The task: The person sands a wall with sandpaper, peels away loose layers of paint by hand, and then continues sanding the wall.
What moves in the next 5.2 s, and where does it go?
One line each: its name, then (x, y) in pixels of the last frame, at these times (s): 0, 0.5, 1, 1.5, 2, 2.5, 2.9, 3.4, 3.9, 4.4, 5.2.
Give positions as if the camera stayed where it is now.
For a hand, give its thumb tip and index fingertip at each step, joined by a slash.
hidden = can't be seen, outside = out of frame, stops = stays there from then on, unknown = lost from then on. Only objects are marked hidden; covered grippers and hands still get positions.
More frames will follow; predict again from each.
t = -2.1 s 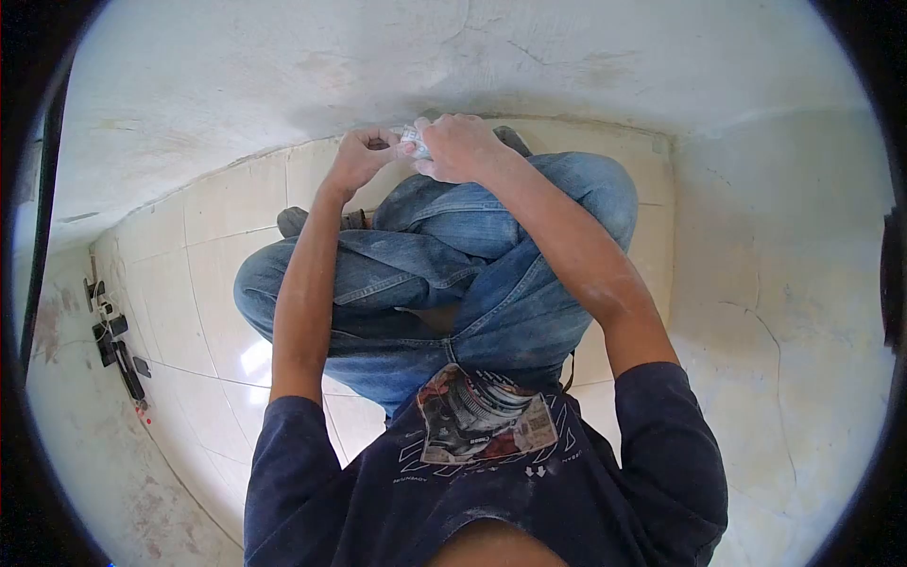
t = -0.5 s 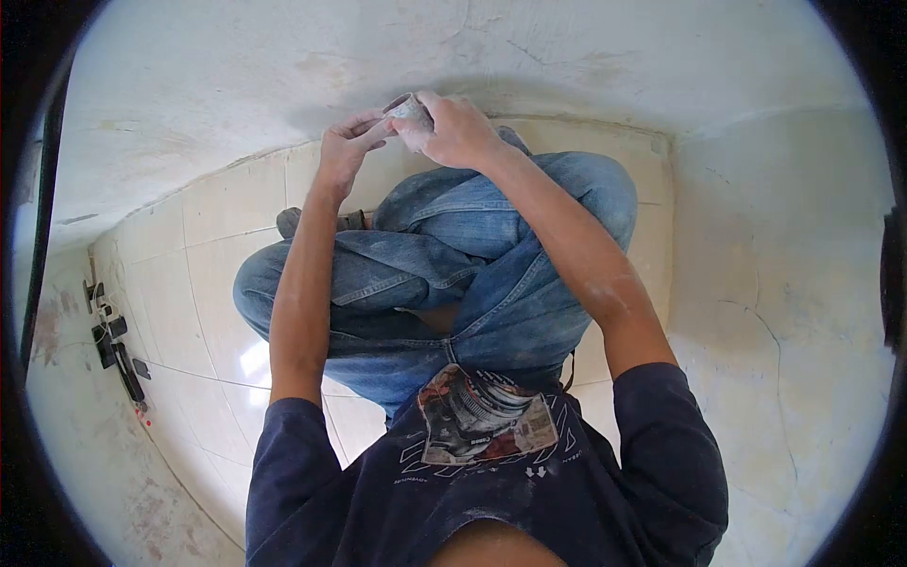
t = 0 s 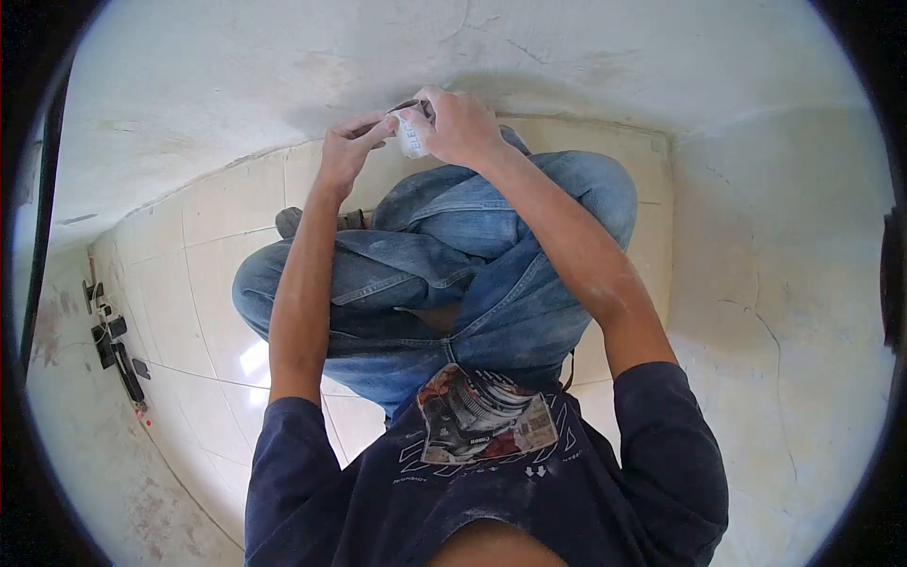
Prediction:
folded sandpaper with white printed backing: (411, 132) (411, 132) (412, 132) (411, 134) (412, 133) (403, 120) (408, 118) (411, 102) (411, 101) (418, 113) (422, 116)
left hand: (390, 121)/(393, 119) (388, 118)/(393, 117) (390, 120)/(394, 119) (389, 120)/(393, 120) (390, 120)/(393, 119) (378, 114)/(383, 112) (383, 117)/(388, 113) (407, 134)/(412, 135) (408, 139)/(412, 137) (405, 145)/(410, 146) (398, 126)/(401, 125)
right hand: (403, 115)/(421, 107) (405, 113)/(422, 108) (404, 117)/(422, 110) (406, 119)/(423, 110) (406, 122)/(423, 110) (401, 133)/(425, 115) (409, 130)/(427, 113) (409, 113)/(429, 97) (410, 110)/(431, 97) (410, 113)/(425, 88) (420, 90)/(434, 92)

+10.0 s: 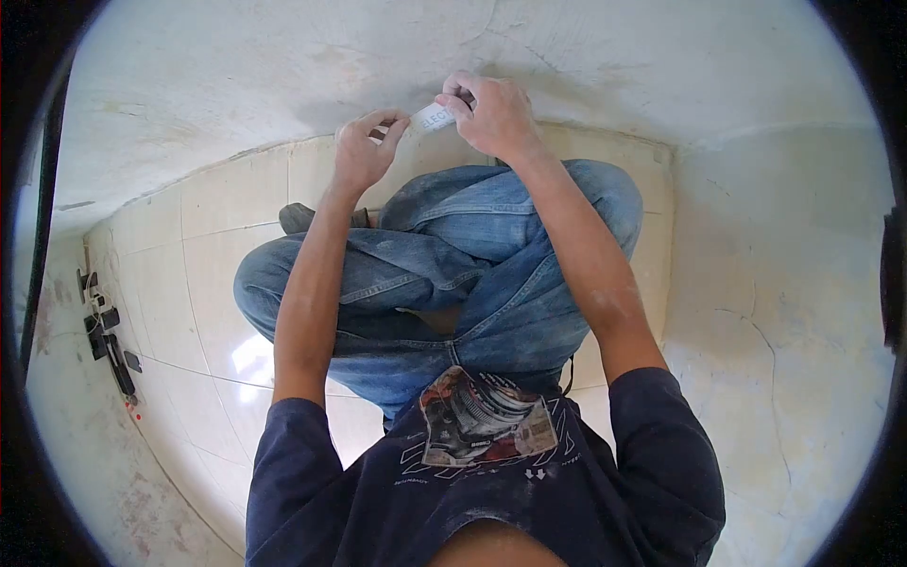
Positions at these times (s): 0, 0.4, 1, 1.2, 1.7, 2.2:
folded sandpaper with white printed backing: (435, 116) (435, 119) (436, 125) (435, 127) (429, 132) (414, 97)
left hand: (404, 121)/(402, 116) (404, 122)/(401, 117) (412, 126)/(410, 122) (413, 126)/(411, 122) (413, 127)/(408, 123) (387, 102)/(394, 106)
right hand: (442, 100)/(453, 99) (442, 100)/(452, 97) (438, 103)/(449, 102) (436, 105)/(447, 104) (431, 113)/(440, 108) (418, 119)/(438, 88)

